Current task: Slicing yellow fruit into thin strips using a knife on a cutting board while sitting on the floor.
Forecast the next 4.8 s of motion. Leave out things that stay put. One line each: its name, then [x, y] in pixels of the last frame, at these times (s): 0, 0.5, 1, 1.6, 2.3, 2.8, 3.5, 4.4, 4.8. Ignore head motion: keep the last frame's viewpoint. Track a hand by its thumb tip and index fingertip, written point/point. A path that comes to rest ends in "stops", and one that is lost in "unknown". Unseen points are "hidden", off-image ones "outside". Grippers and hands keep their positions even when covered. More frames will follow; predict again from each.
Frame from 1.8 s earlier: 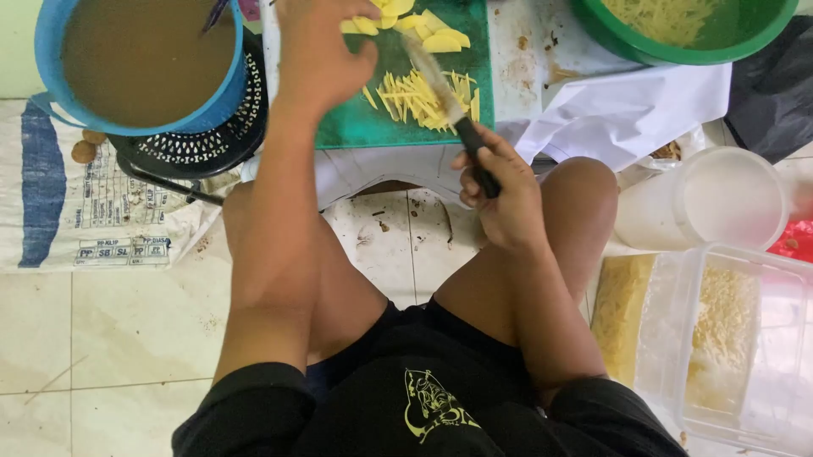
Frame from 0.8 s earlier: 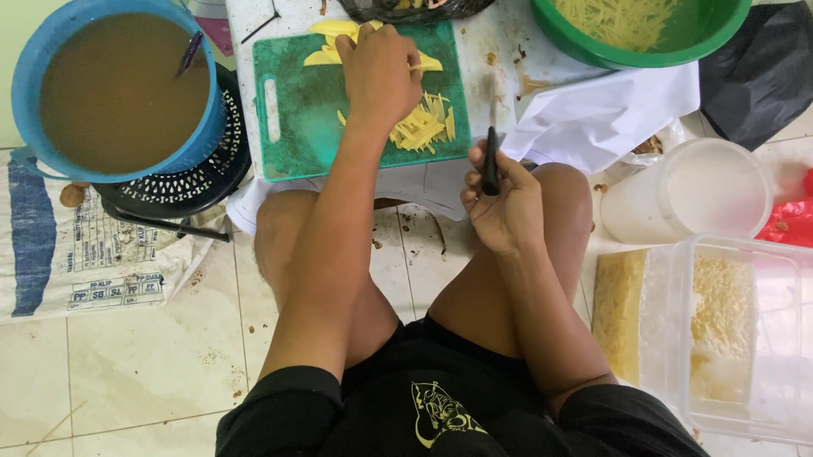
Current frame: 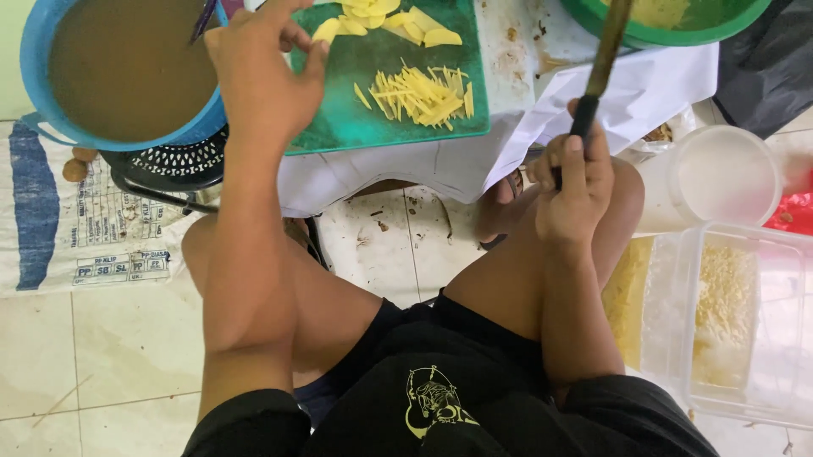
black-handled knife: [594, 89] [519, 123] [514, 99] [366, 115] [344, 127] [343, 133] [335, 126] [340, 134] [340, 125]
yellow fruit slice: hidden [297, 97] [324, 106] [327, 107] [326, 115] stops
left hand: [319, 51]/[316, 2] [285, 109]/[286, 75] [315, 112]/[314, 105] [316, 112]/[312, 115] [314, 117]/[318, 114] [311, 118]/[316, 115] stops
right hand: [571, 141]/[574, 104] [515, 168]/[522, 153] [517, 148]/[516, 129] [387, 155]/[373, 111] [373, 173]/[351, 132] [368, 177]/[346, 135] [360, 170]/[336, 126] [364, 180]/[340, 136] [360, 169]/[341, 127]

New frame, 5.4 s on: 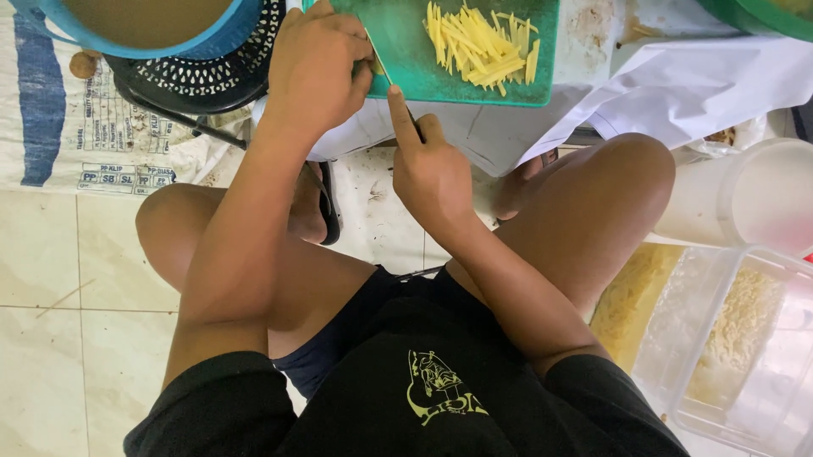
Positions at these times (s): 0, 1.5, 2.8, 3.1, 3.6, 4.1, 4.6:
black-handled knife: [394, 89] [402, 77] [389, 85] [388, 87] [400, 78] [386, 86] [380, 80]
left hand: [359, 66]/[367, 61] [357, 64]/[364, 61] [344, 66]/[350, 66] [343, 65]/[349, 66] [347, 65]/[353, 67] [336, 59]/[342, 57] [341, 67]/[352, 63]

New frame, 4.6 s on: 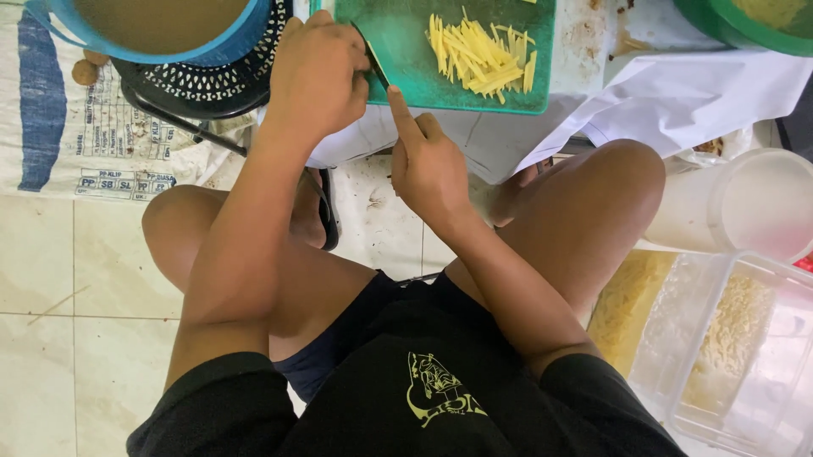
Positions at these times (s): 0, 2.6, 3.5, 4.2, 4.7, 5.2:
black-handled knife: [387, 86] [581, 82] [514, 79] [447, 94] [427, 92] [418, 91]
yellow fruit slice: hidden hidden outside [396, 53] [403, 59] [402, 66]
left hand: [350, 74]/[360, 70] outside outside [378, 56]/[378, 49] [384, 70]/[391, 71] [380, 70]/[390, 66]
right hand: [405, 140]/[394, 91] [588, 112]/[589, 77] [522, 128]/[530, 83] [457, 139]/[460, 94] [439, 139]/[438, 91] [430, 146]/[422, 97]

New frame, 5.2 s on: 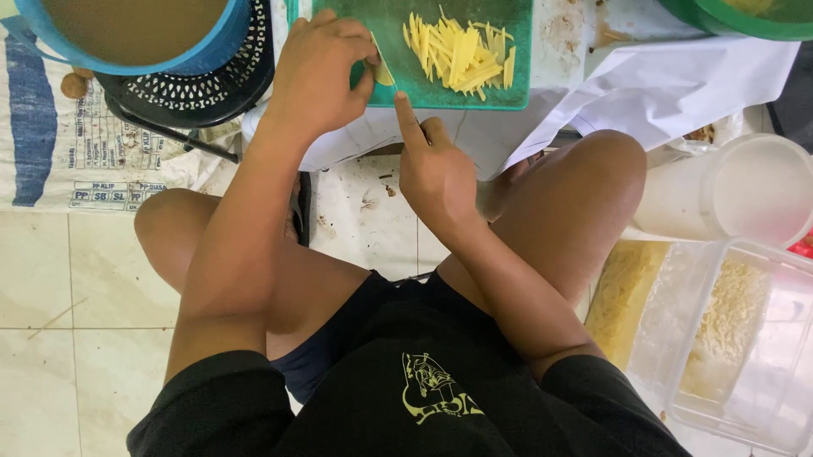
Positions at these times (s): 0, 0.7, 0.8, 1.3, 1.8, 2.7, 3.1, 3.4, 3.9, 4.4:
black-handled knife: [399, 91] [401, 87] [402, 85] [396, 90] [393, 86] [395, 94] [387, 76] [405, 80] [392, 95] [392, 86]
right hand: [415, 145]/[403, 97] [420, 141]/[409, 94] [420, 140]/[409, 92] [413, 145]/[401, 96] [407, 136]/[397, 89] [412, 146]/[399, 97] [403, 130]/[394, 80] [419, 131]/[413, 85] [410, 149]/[396, 98] [410, 135]/[397, 92]

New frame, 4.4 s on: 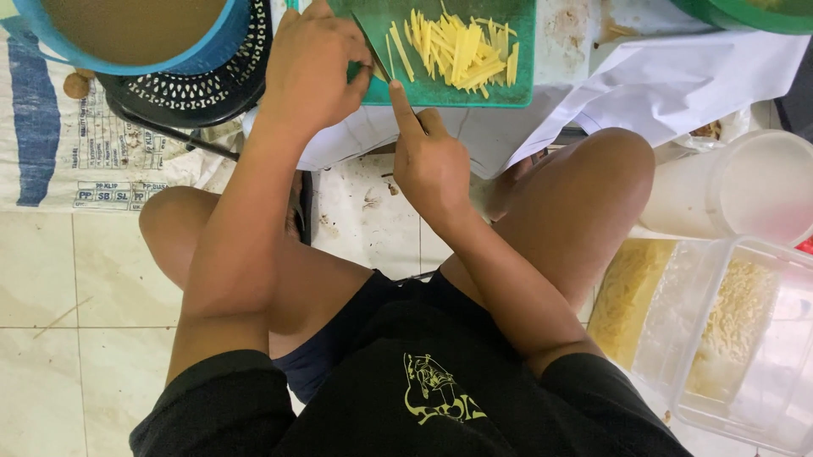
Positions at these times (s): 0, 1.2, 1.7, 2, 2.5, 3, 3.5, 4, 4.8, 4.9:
black-handled knife: [391, 81] [392, 96] [384, 76] [406, 76] [384, 90] [383, 78] [393, 91] [427, 91] [480, 96] [509, 84]
left hand: [361, 65]/[363, 64] [356, 71]/[362, 67] [359, 68]/[357, 68] [355, 70]/[358, 68] [335, 67]/[335, 65] [349, 66]/[355, 61] [325, 49]/[334, 43] [375, 87]/[400, 62] unknown
right hand: [410, 132]/[396, 87] [413, 147]/[397, 100] [401, 126]/[389, 80] [421, 128]/[410, 80] [407, 143]/[391, 97] [400, 130]/[391, 83] [419, 138]/[402, 95] [446, 127]/[426, 96] [489, 137]/[486, 95] [516, 126]/[518, 81]

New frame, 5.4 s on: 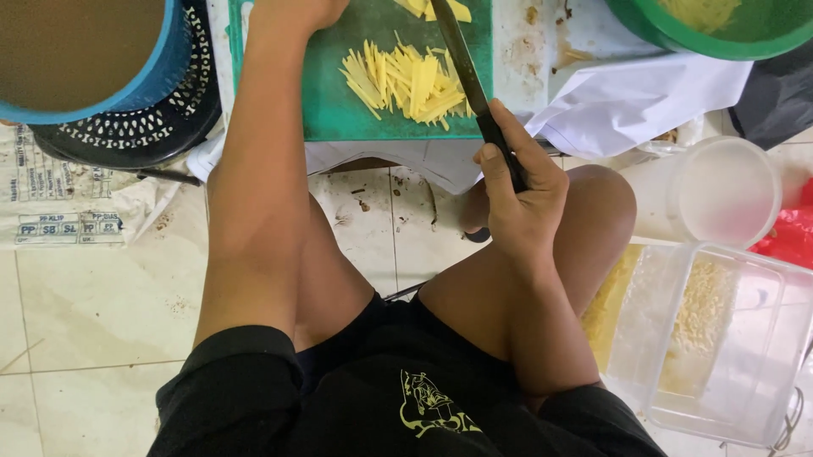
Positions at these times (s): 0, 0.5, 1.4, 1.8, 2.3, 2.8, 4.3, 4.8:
black-handled knife: [475, 96] [463, 100] [393, 110] [341, 114] [333, 109] [330, 109] [325, 100] [338, 103]
yellow fruit slice: hidden [341, 12] [304, 49] [309, 81] stops
left hand: [346, 2]/outside [321, 61]/[308, 59] [285, 49]/[282, 33] [290, 86]/[289, 87] [290, 79]/[292, 80] [286, 83]/[291, 79] [283, 82]/[286, 81] [283, 87]/[290, 90]
right hand: [492, 146]/[495, 104] [479, 143]/[482, 102] [411, 157]/[407, 109] [367, 163]/[350, 116] [363, 159]/[338, 115] [361, 161]/[337, 116] [355, 151]/[329, 106] [366, 153]/[343, 110]

